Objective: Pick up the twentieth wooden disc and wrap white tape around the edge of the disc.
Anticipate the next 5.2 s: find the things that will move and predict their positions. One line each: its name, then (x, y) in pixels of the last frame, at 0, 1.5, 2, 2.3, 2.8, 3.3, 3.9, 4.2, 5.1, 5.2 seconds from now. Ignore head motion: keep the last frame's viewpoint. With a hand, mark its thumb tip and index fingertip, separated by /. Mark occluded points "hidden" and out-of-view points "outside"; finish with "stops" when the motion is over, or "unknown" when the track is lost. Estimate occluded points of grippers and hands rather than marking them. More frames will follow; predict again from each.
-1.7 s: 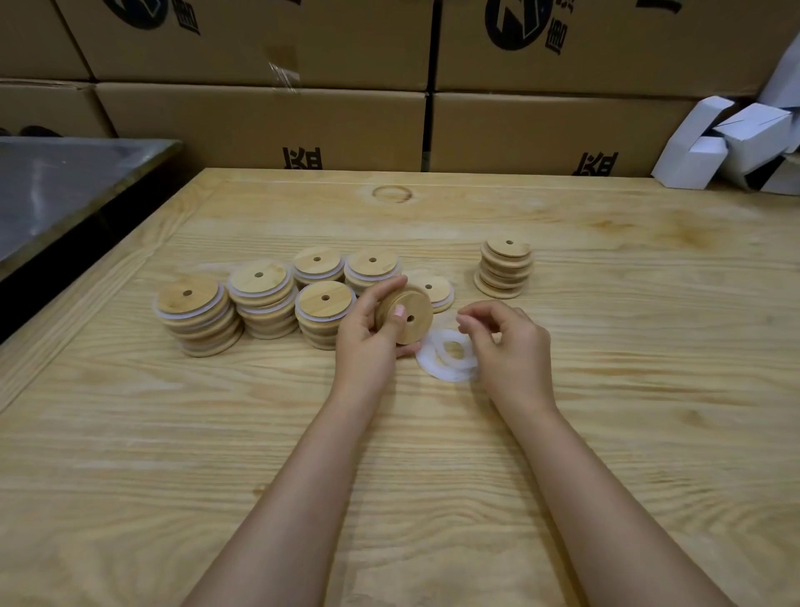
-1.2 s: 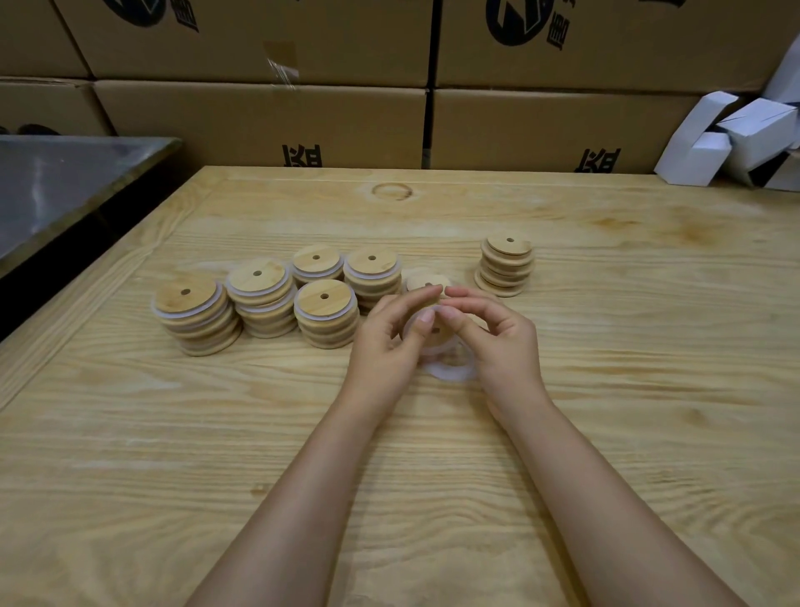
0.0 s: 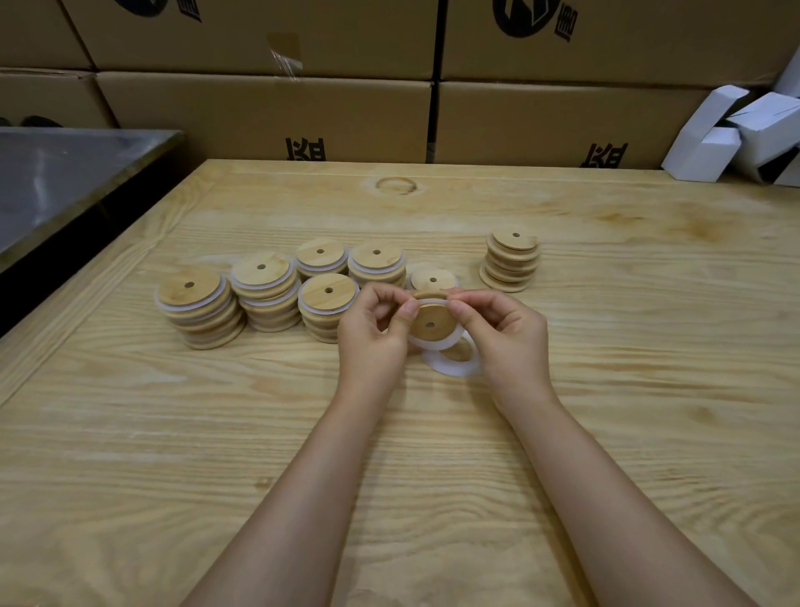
round wooden disc with center hole: (430, 322) (448, 330) (431, 313) (429, 310) (430, 322) (419, 316) (427, 324) (426, 325) (416, 315) (416, 316)
white translucent ring: (432, 324) (448, 331) (431, 316) (429, 315) (431, 323) (420, 320) (429, 325) (427, 327) (418, 317) (416, 318)
left hand: (411, 304)/(408, 305) (437, 311)/(438, 294) (419, 310)/(426, 290) (414, 307)/(417, 288) (426, 304)/(428, 290) (411, 300)/(416, 286) (427, 301)/(429, 297) (424, 303)/(433, 301) (409, 297)/(417, 290) (408, 297)/(416, 290)

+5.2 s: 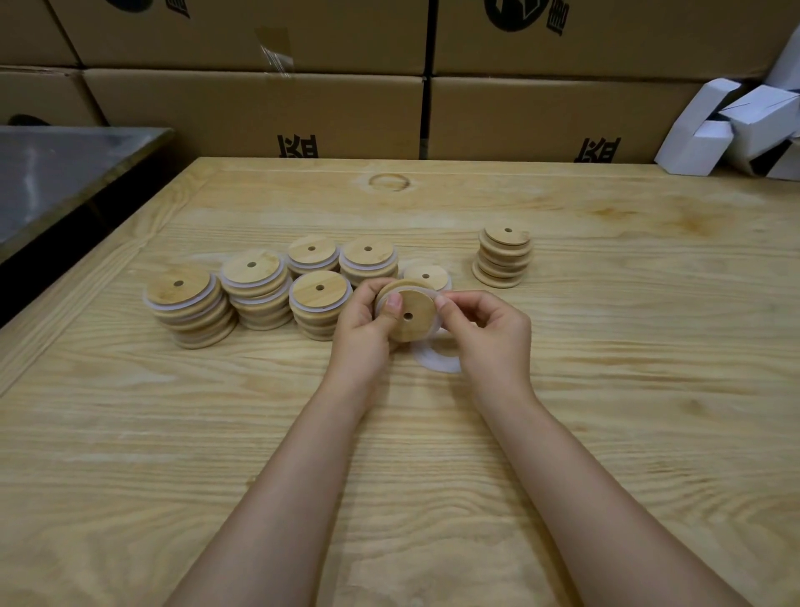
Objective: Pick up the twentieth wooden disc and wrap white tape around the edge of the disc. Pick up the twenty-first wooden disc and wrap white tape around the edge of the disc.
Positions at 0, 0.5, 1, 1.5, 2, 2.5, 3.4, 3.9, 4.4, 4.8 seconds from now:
round wooden disc with center hole: (408, 312) (402, 303) (403, 307) (394, 319) (395, 324) (405, 324) (439, 274) (425, 271) stops
white translucent ring: (408, 314) (404, 305) (405, 309) (395, 320) (395, 324) (405, 324) (439, 275) (424, 273) stops
left hand: (399, 293)/(407, 286) (393, 287)/(393, 278) (393, 284)/(397, 278) (386, 301)/(401, 284) (392, 310)/(410, 295) (393, 297)/(407, 274) (389, 298)/(408, 294) stops
right hand: (436, 299)/(437, 300) (433, 304)/(435, 308) (439, 300)/(435, 304) (436, 311)/(428, 304) (427, 317)/(420, 319) (443, 305)/(431, 302) (462, 258)/(463, 249) (452, 264)/(451, 259) (486, 243)/(516, 223) (492, 239)/(518, 227)

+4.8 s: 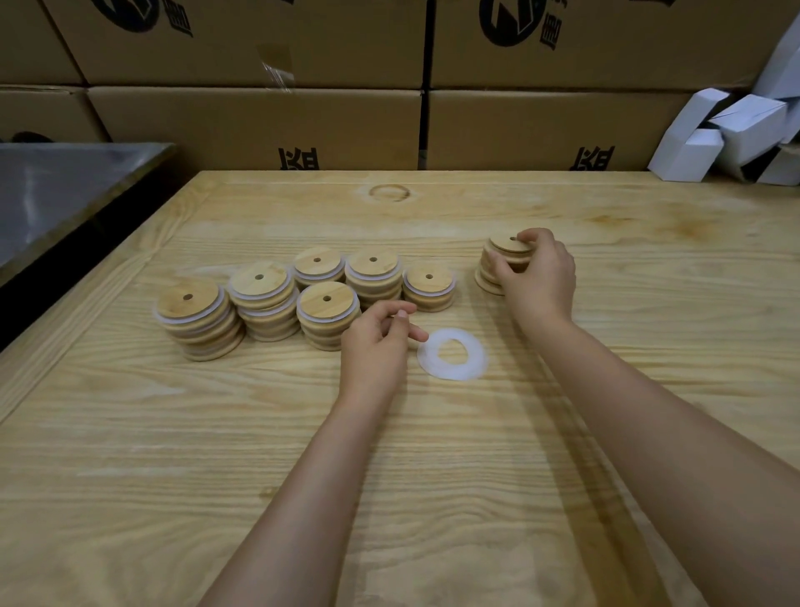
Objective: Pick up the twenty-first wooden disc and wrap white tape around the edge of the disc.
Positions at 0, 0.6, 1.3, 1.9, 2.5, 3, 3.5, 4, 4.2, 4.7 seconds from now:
round wooden disc with center hole: (511, 243) (431, 318) (415, 311) (428, 314) (446, 327) (444, 325) (438, 321) (424, 315) (420, 311) (448, 322)
white translucent ring: (452, 354) (452, 354) (457, 359) (445, 332) (458, 322) (455, 322) (449, 323) (434, 314) (430, 311) (459, 319)
left hand: (399, 312)/(416, 307) (404, 298)/(414, 295) (394, 299)/(393, 286) (403, 304)/(404, 288) (423, 308)/(425, 311) (415, 312)/(416, 317) (410, 311)/(411, 315) (388, 301)/(391, 305) (383, 300)/(388, 305) (421, 310)/(426, 296)
right hand: (494, 248)/(519, 236) (421, 348)/(440, 306) (463, 337)/(463, 332) (443, 322)/(454, 317) (459, 305)/(466, 305) (462, 307)/(467, 305) (457, 309)/(461, 308) (451, 307)/(454, 308) (445, 307)/(448, 309) (465, 302)/(468, 302)

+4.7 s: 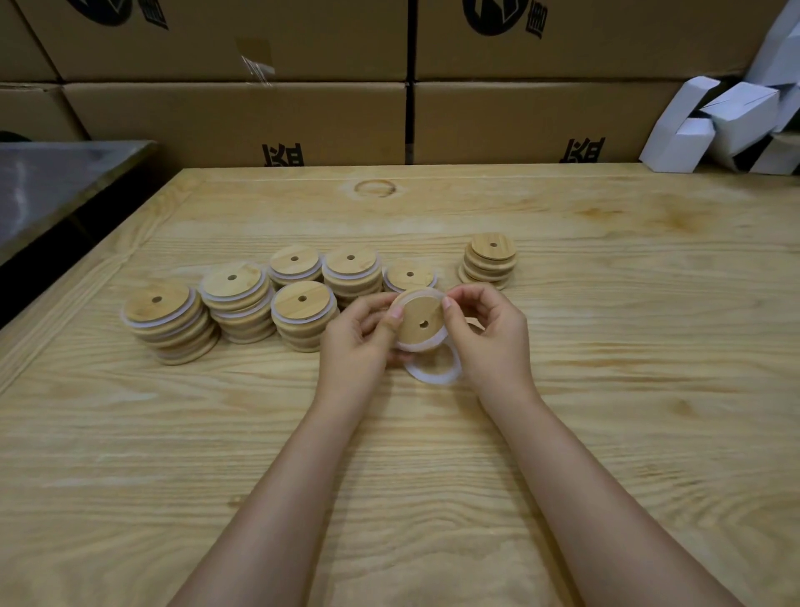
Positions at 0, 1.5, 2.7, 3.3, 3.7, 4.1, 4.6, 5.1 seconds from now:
round wooden disc with center hole: (421, 322) (402, 320) (400, 315) (404, 320) (409, 318) (395, 312) (402, 314) (386, 325)
white translucent ring: (420, 320) (403, 321) (401, 318) (406, 321) (409, 318) (397, 311) (403, 317) (386, 327)
left hand: (398, 309)/(402, 294) (396, 309)/(400, 297) (395, 309)/(400, 296) (410, 319)/(399, 291) (401, 319)/(400, 285) (384, 312)/(382, 282) (389, 309)/(384, 275) (376, 317)/(383, 286)
right hand: (442, 301)/(444, 300) (427, 302)/(432, 305) (430, 304)/(431, 305) (434, 303)/(435, 303) (434, 300)/(436, 301) (426, 305)/(428, 309) (432, 301)/(433, 303) (430, 316)/(421, 310)

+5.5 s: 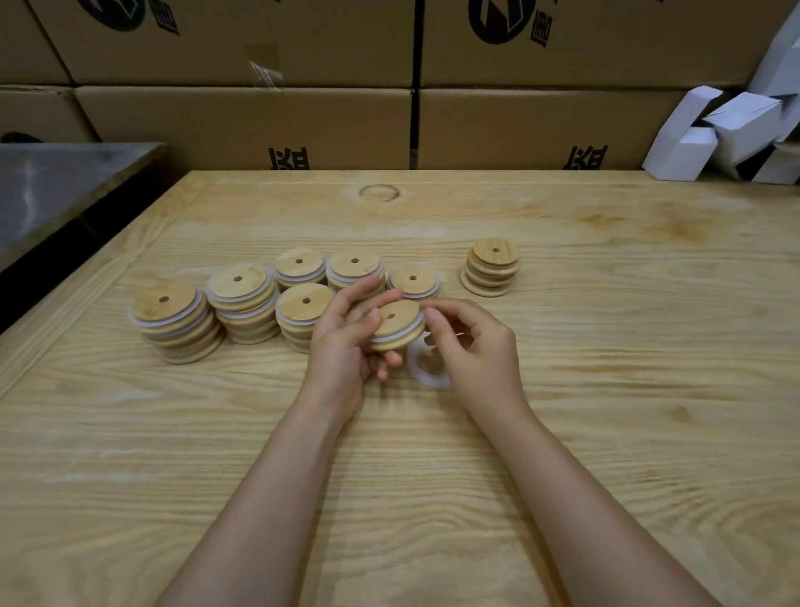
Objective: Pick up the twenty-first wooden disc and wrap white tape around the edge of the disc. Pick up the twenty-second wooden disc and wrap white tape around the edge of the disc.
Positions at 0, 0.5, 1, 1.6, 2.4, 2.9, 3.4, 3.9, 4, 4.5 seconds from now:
round wooden disc with center hole: (394, 324) (447, 290) (410, 271) stops
white translucent ring: (395, 325) (447, 292) (410, 274) stops
round wooden disc with center hole: (495, 253) (495, 253) (495, 253) (490, 253) (404, 317) (388, 316) (385, 320) (403, 324) (407, 326) (413, 327)
white translucent ring: (436, 362) (436, 362) (436, 362) (436, 362) (436, 360) (435, 360) (425, 342) (413, 329) stops
left hand: (381, 314)/(383, 284) (366, 297)/(365, 280) (361, 312)/(372, 300) (364, 314)/(376, 304) (400, 303)/(404, 304) (393, 308)/(389, 299) (388, 309)/(392, 282) (418, 319)/(420, 293) (415, 315)/(411, 304) (390, 308)/(394, 310)
right hand: (427, 311)/(417, 307) (465, 283)/(472, 260) (433, 265)/(435, 286) (471, 263)/(488, 247) (398, 345)/(410, 291) (442, 337)/(439, 332) (437, 323)/(433, 321) (430, 314)/(426, 309) (433, 311)/(430, 304) (437, 306)/(434, 301)

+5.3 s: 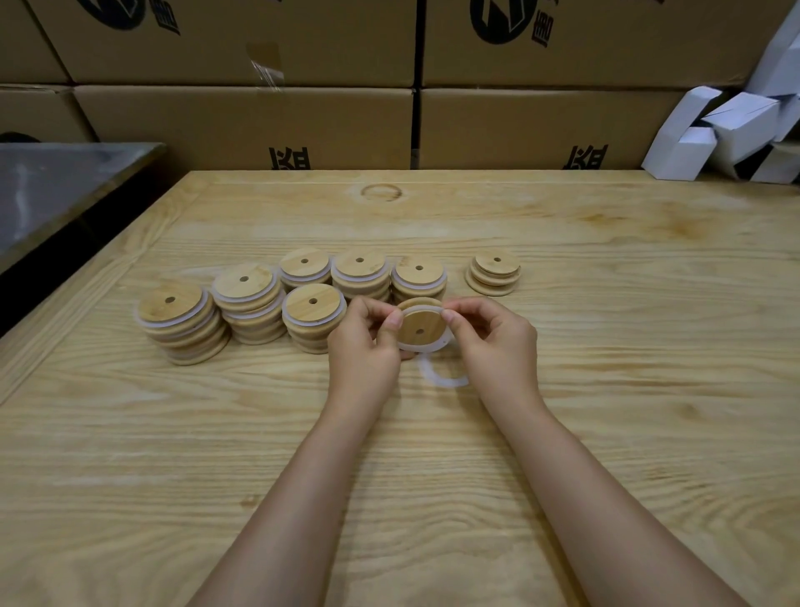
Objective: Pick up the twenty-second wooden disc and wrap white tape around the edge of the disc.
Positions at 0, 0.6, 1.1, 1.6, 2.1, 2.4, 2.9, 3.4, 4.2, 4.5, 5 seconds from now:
round wooden disc with center hole: (420, 327) (413, 320) (403, 313) (429, 333) (411, 314) (407, 315) (413, 330) (403, 322) (407, 325) (405, 319) (420, 333)
white translucent ring: (424, 329) (416, 320) (406, 315) (432, 334) (414, 319) (409, 320) (418, 333) (406, 326) (410, 326) (408, 323) (423, 334)
left hand: (393, 312)/(394, 316) (394, 309)/(390, 312) (374, 302)/(372, 306) (419, 315)/(424, 302) (399, 306)/(405, 290) (393, 307)/(399, 292) (411, 308)/(410, 304) (397, 308)/(399, 296) (403, 310)/(400, 301) (399, 309)/(397, 293) (418, 317)/(417, 307)
right hand: (444, 310)/(440, 307) (439, 309)/(442, 309) (431, 306)/(433, 312) (446, 301)/(448, 305) (437, 305)/(440, 306) (431, 309)/(434, 309) (423, 310)/(430, 307) (429, 314)/(434, 314) (433, 311)/(431, 311) stops

